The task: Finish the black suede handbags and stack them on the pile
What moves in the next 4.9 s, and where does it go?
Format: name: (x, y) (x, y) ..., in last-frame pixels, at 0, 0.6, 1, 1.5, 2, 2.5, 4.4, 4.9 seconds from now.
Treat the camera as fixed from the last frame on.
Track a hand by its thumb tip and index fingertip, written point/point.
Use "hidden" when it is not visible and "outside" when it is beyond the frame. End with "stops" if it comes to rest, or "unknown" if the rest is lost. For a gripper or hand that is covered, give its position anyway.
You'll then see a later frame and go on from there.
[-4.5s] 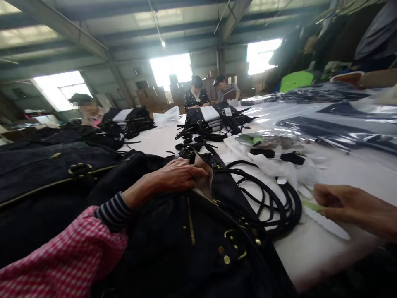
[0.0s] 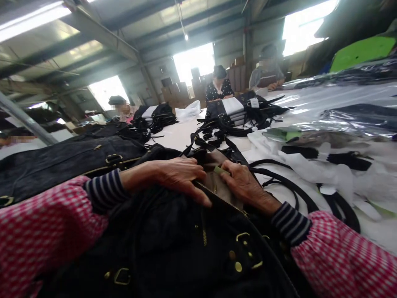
black suede handbag with gold hardware: (202, 236) (202, 235) (202, 233) (201, 230) (201, 230) (204, 213) (203, 234) (203, 235)
left hand: (203, 200)/(205, 185) (196, 197)/(212, 189) (197, 192)/(209, 190) (193, 193)/(206, 188) (199, 191)/(211, 189) (204, 191)/(215, 187) (203, 187)/(206, 188) (206, 191)/(208, 189)
right hand: (222, 172)/(223, 176) (223, 174)/(223, 176) (220, 173)/(221, 183) (222, 172)/(223, 183) (223, 174)/(220, 175) (225, 173)/(221, 177) (206, 180)/(205, 183) (219, 192)/(214, 191)

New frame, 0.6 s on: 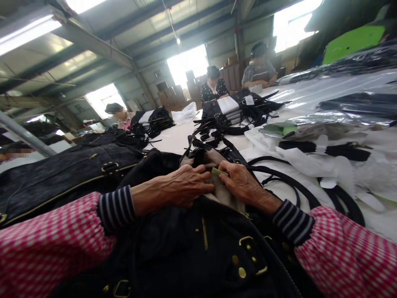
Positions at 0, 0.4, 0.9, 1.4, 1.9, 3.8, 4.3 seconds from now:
black suede handbag with gold hardware: (203, 240) (203, 238) (202, 235) (202, 235) (204, 216) (203, 239) (203, 240)
left hand: (195, 200)/(211, 191) (196, 195)/(208, 193) (192, 196)/(205, 190) (198, 193)/(211, 191) (203, 194)/(214, 188) (202, 190)/(204, 190) (204, 193)/(207, 192)
right hand: (222, 174)/(221, 177) (219, 174)/(220, 184) (220, 173)/(222, 184) (221, 175)/(218, 176) (223, 174)/(220, 178) (204, 182)/(204, 185) (218, 194)/(213, 193)

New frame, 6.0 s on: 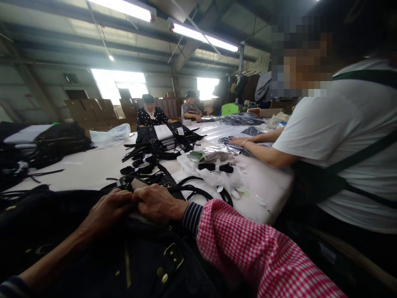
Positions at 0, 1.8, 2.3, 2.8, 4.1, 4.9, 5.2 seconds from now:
black suede handbag with gold hardware: (127, 261) (134, 270) (139, 276) (138, 277) (138, 281) stops
folded black strap with white band: (216, 167) hidden (201, 215) stops

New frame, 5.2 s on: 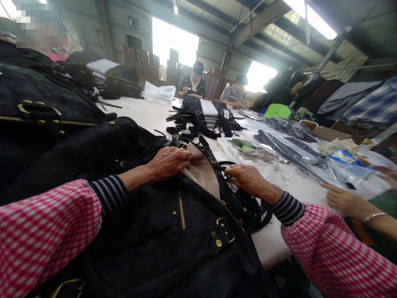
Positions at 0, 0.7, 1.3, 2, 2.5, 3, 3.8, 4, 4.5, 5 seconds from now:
black suede handbag with gold hardware: (180, 221) (180, 218) (180, 214) stops
left hand: (187, 162)/(186, 164) (184, 160)/(183, 164) (183, 159)/(182, 164) (186, 160)/(183, 164) (184, 160)/(185, 163) (186, 159)/(182, 162) (183, 161)/(187, 164) (180, 163)/(184, 160) (180, 162)/(186, 153) (179, 163)/(184, 165)
right hand: (234, 178)/(226, 178) (203, 169)/(203, 175) (197, 169)/(197, 173) (196, 168)/(195, 171) (195, 167)/(190, 163) (196, 169)/(188, 160) (193, 166)/(187, 156) (193, 166)/(186, 156) (193, 166)/(188, 167) (193, 166)/(188, 167)

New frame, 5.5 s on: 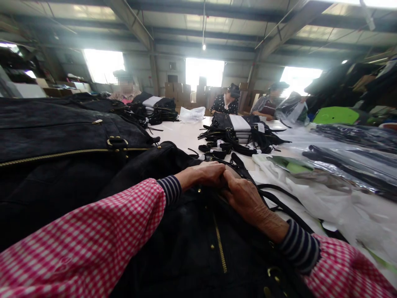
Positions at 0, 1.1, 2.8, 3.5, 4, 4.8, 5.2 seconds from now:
left hand: (219, 185)/(217, 184) (217, 187)/(217, 187) (217, 182)/(217, 184) (227, 181)/(222, 177) (229, 180)/(227, 174) (231, 176)/(230, 175) (232, 175)/(228, 176)

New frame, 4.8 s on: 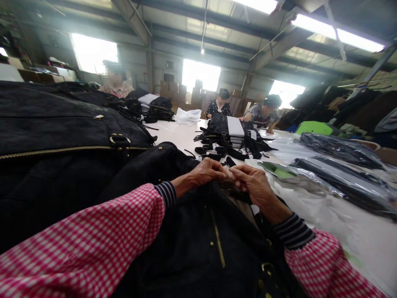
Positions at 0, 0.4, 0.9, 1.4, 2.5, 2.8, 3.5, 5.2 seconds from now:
black suede handbag with gold hardware: (214, 240) (214, 240) (215, 241) (215, 241) (212, 224) (212, 225) (218, 241) (217, 259)
left hand: (229, 178)/(227, 178) (230, 178)/(226, 179) (229, 179)/(226, 179) (226, 181)/(225, 181) (231, 178)/(226, 180) (233, 178)/(227, 180) (234, 170)/(231, 168) (241, 209)/(247, 220)
right hand: (230, 169)/(230, 172) (228, 171)/(228, 175) (227, 172)/(228, 177) (225, 175)/(228, 180) (229, 176)/(230, 180) (228, 177)/(230, 182) (261, 176)/(258, 175) (237, 193)/(234, 184)

